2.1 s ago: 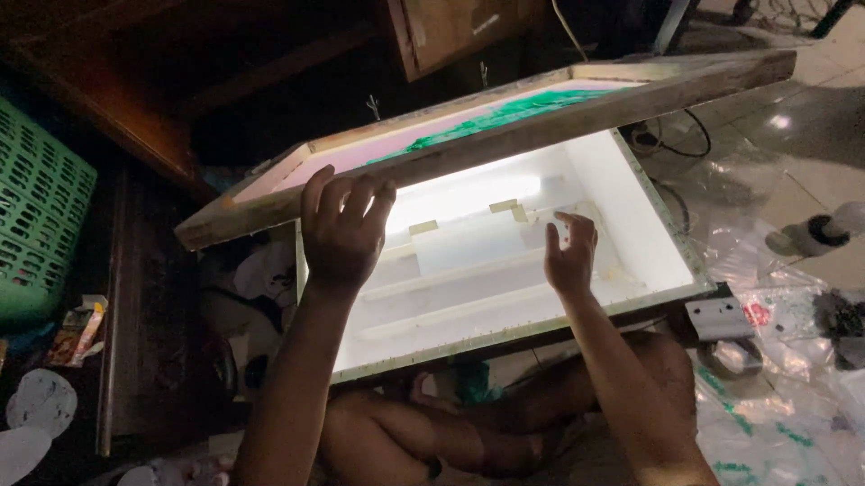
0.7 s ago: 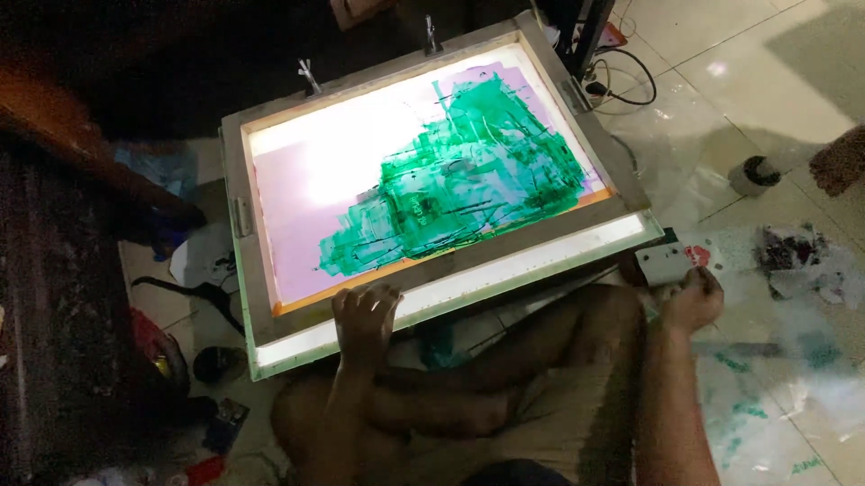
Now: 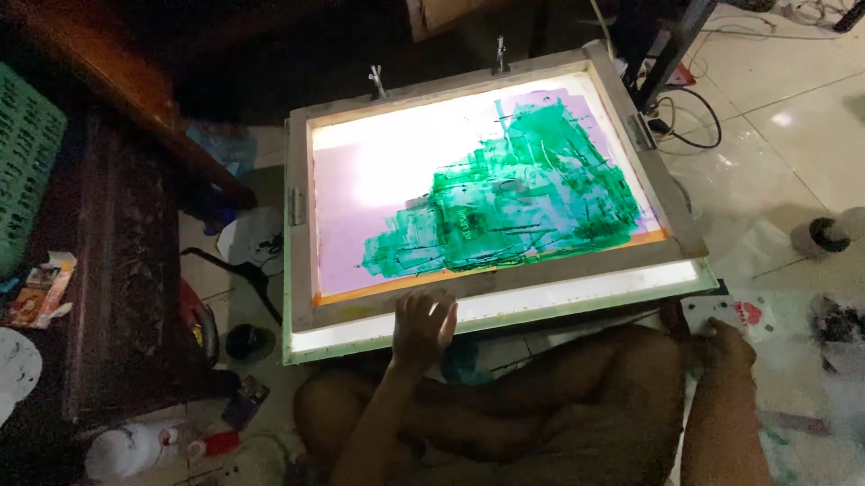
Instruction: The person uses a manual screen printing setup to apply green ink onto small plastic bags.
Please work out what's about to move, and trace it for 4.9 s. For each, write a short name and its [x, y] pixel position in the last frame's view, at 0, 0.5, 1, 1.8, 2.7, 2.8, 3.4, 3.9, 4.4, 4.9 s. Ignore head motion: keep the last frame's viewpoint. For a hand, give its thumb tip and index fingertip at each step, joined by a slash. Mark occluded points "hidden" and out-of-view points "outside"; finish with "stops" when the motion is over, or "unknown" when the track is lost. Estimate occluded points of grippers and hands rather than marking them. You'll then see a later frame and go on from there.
metal squeegee with dark rubber blade: [707, 312] [716, 312] [797, 301] [602, 191] [602, 197] [603, 204] [618, 221] [499, 189] [472, 209] [469, 164]
right hand: [704, 324]/[710, 334] [710, 325]/[729, 342] [791, 329]/[789, 319] [614, 212]/[617, 192] [623, 207]/[620, 194] [634, 213]/[621, 205] [637, 232]/[631, 220] [521, 200]/[514, 181] [487, 218]/[482, 211] [486, 171]/[481, 163]

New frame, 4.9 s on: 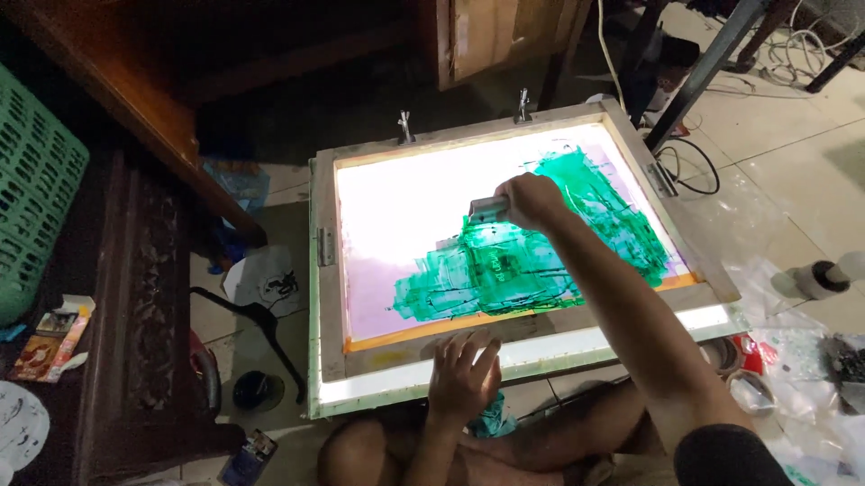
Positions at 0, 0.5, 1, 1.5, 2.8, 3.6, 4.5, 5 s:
metal squeegee with dark rubber blade: [495, 208] [501, 232] [486, 199] [490, 224] [526, 233] [489, 232] [524, 293] [551, 256]
right hand: [508, 214]/[503, 207] [515, 239]/[512, 229] [496, 210]/[496, 194] [503, 238]/[501, 226] [533, 247]/[544, 240] [499, 240]/[508, 237] [536, 308]/[540, 294] [554, 267]/[568, 262]

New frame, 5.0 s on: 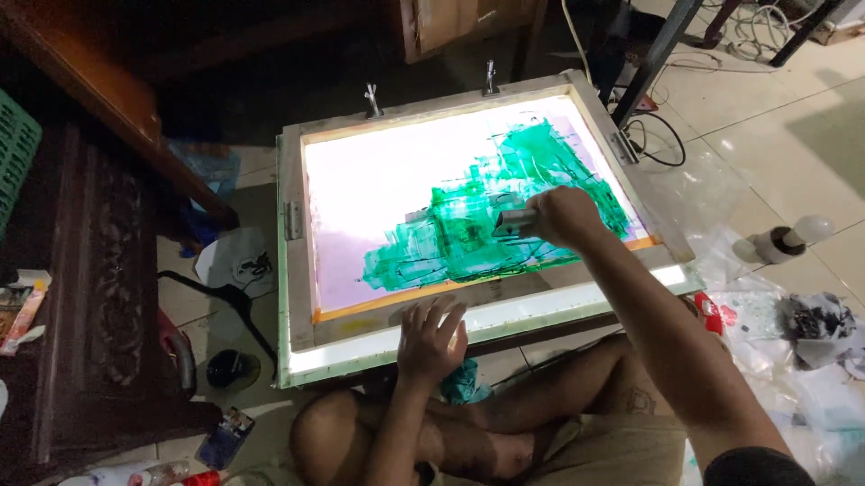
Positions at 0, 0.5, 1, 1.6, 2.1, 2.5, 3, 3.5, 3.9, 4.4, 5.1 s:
metal squeegee with dark rubber blade: [519, 221] [530, 245] [523, 211] [531, 254] [520, 229] [459, 211] [425, 204] [423, 215] [398, 234] [389, 267] [562, 228]
right hand: [522, 231]/[535, 227] [533, 257]/[545, 246] [528, 223]/[531, 210] [538, 264]/[552, 257] [523, 241]/[530, 231] [465, 215]/[471, 185] [431, 218]/[427, 188] [432, 231]/[423, 200] [410, 251]/[401, 227] [409, 271]/[406, 262] [580, 230]/[601, 204]

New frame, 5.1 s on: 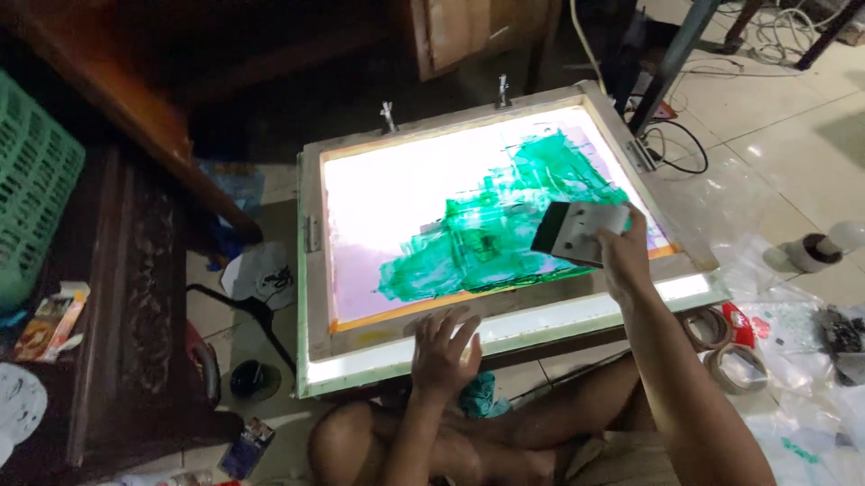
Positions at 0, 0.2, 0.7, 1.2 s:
wooden screen printing frame with green ink: [484, 216] [484, 216] [491, 212] [500, 195]
metal squeegee with dark rubber blade: [578, 232] [601, 247] [611, 291] [637, 321]
left hand: [476, 334]/[479, 316] [476, 335]/[478, 316] [473, 314]/[479, 309] [470, 285]/[474, 281]
right hand: [596, 234]/[618, 207] [622, 259]/[627, 239] [635, 309]/[616, 289] [660, 338]/[635, 301]

